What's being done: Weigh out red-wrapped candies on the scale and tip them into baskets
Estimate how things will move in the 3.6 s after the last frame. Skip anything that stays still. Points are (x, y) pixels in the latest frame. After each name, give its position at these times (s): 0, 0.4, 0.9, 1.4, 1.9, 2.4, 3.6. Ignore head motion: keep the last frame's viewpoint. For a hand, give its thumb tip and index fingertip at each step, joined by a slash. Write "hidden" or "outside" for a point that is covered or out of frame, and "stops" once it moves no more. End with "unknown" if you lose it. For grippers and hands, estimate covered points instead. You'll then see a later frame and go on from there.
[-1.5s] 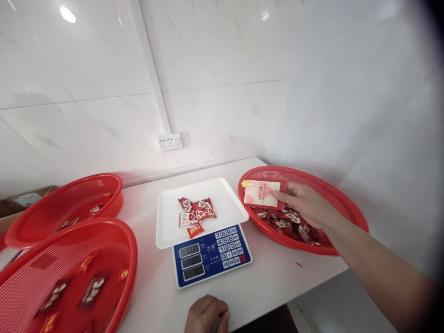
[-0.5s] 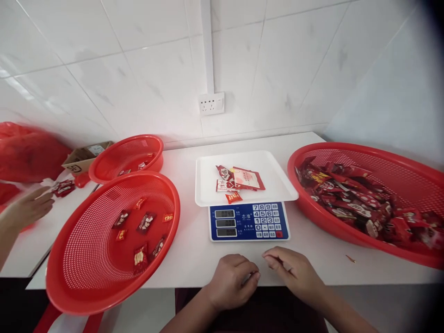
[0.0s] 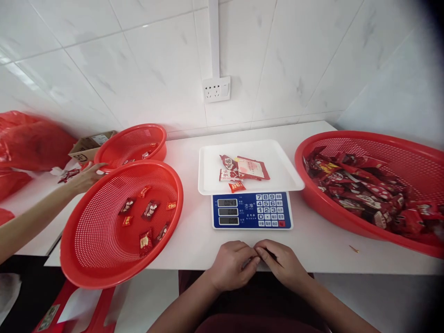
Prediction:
pink and red flat packet: (253, 168) (253, 168) (253, 168) (255, 160) (243, 154) (243, 158) (246, 159)
white and red candy packet: (228, 175) (228, 175) (228, 175) (228, 175) (221, 164) stops
dark red candy with white print: (228, 162) (228, 162) (228, 162) (228, 162) (223, 154) stops
small orange-red candy: (237, 186) (237, 186) (237, 186) (235, 176) (230, 166) (232, 169) (232, 169)
right hand: (256, 246)/(255, 256) (256, 245)/(254, 255) (236, 194)/(232, 190) (230, 178)/(227, 164) (229, 165)/(224, 155) (252, 162)/(243, 157) (240, 173)/(235, 166)

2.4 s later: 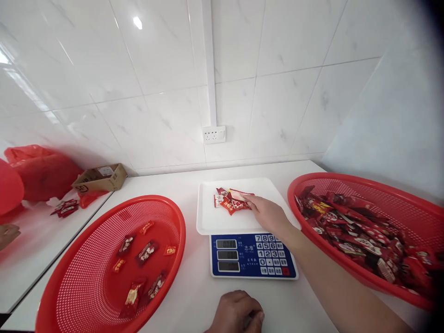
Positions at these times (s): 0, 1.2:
right hand: (249, 201)/(241, 195) (239, 212)/(234, 203)

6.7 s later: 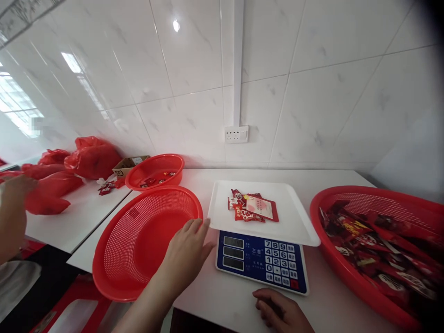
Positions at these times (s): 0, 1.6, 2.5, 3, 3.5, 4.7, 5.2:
white and red candy packet: (232, 203) (232, 203) (187, 202) (183, 222) (178, 253) stops
dark red candy with white print: (237, 195) (237, 195) (237, 195) (218, 195) (199, 194) hidden hidden
small orange-red candy: (243, 214) (243, 214) (243, 214) (243, 214) (243, 214) (252, 219) (187, 246)
left hand: (212, 242)/(210, 222) (201, 198)/(204, 185) (189, 200)/(199, 175) (250, 196)/(247, 191) (203, 194)/(209, 187) (262, 224)/(257, 209) (208, 212)/(208, 208)

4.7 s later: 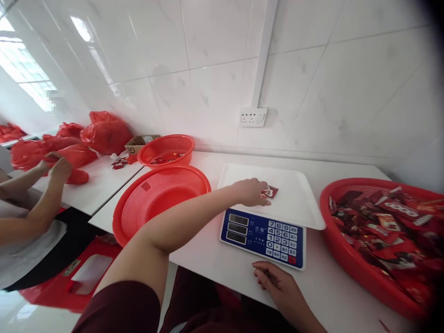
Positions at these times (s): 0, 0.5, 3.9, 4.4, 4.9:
small orange-red candy: (262, 196) (201, 211) (201, 211) hidden hidden
red plastic basket: (161, 202) (161, 202) (158, 222) (174, 170) (175, 159)
left hand: (269, 204)/(266, 190) (218, 188)/(218, 185) (195, 267)/(216, 244) (183, 193)/(203, 180) (211, 176)/(209, 165)

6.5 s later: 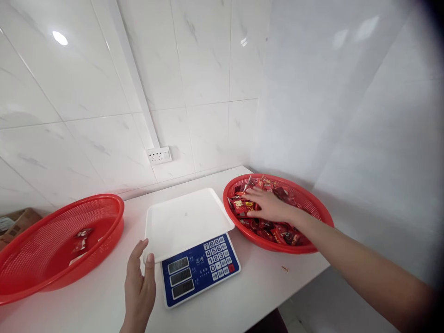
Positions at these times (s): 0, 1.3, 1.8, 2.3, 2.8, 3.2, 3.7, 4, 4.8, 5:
small dark red candy: hidden hidden hidden hidden hidden (193, 216) (161, 214) stops
red candy packet with yellow label: hidden hidden hidden hidden hidden (198, 205) (202, 208) (200, 215) (191, 220) (194, 222)
small orange-red candy: hidden hidden (278, 180) (279, 166) (236, 173) (189, 191) (193, 195) (192, 199) (187, 214) (182, 235)
left hand: (149, 254)/(146, 241) (128, 263)/(131, 261) (128, 263)/(132, 260) (128, 266)/(133, 262) (130, 267)/(134, 262) (128, 268)/(133, 263) (128, 268)/(134, 263) stops
right hand: (248, 214)/(242, 196) (260, 189)/(260, 187) (277, 187)/(274, 185) (270, 169)/(274, 171) (227, 176)/(235, 180) (182, 194)/(192, 196) (185, 197)/(192, 200) (185, 203)/(193, 203) (182, 222)/(182, 218) (186, 217)/(180, 210)

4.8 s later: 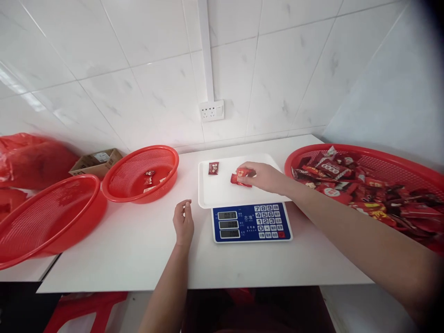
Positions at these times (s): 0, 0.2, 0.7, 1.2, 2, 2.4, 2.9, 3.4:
small dark red candy: (214, 168) (214, 168) (214, 168) (216, 167) (231, 177) stops
small orange-red candy: (242, 172) (234, 190) stops
small shiny red candy: hidden (249, 171) (250, 194) stops
left hand: (187, 203)/(190, 202) (187, 203)/(190, 202) (189, 198)/(190, 195) (225, 169)/(223, 165) (237, 183)/(236, 170) (191, 200)/(192, 199) (190, 209)/(190, 210) (192, 209)/(192, 210)
right hand: (237, 178)/(237, 174) (242, 174)/(235, 167) (256, 184)/(252, 170) (291, 265)/(283, 263) (297, 264)/(289, 262) (364, 208)/(349, 200) (364, 181)/(357, 174) (367, 172)/(373, 180)

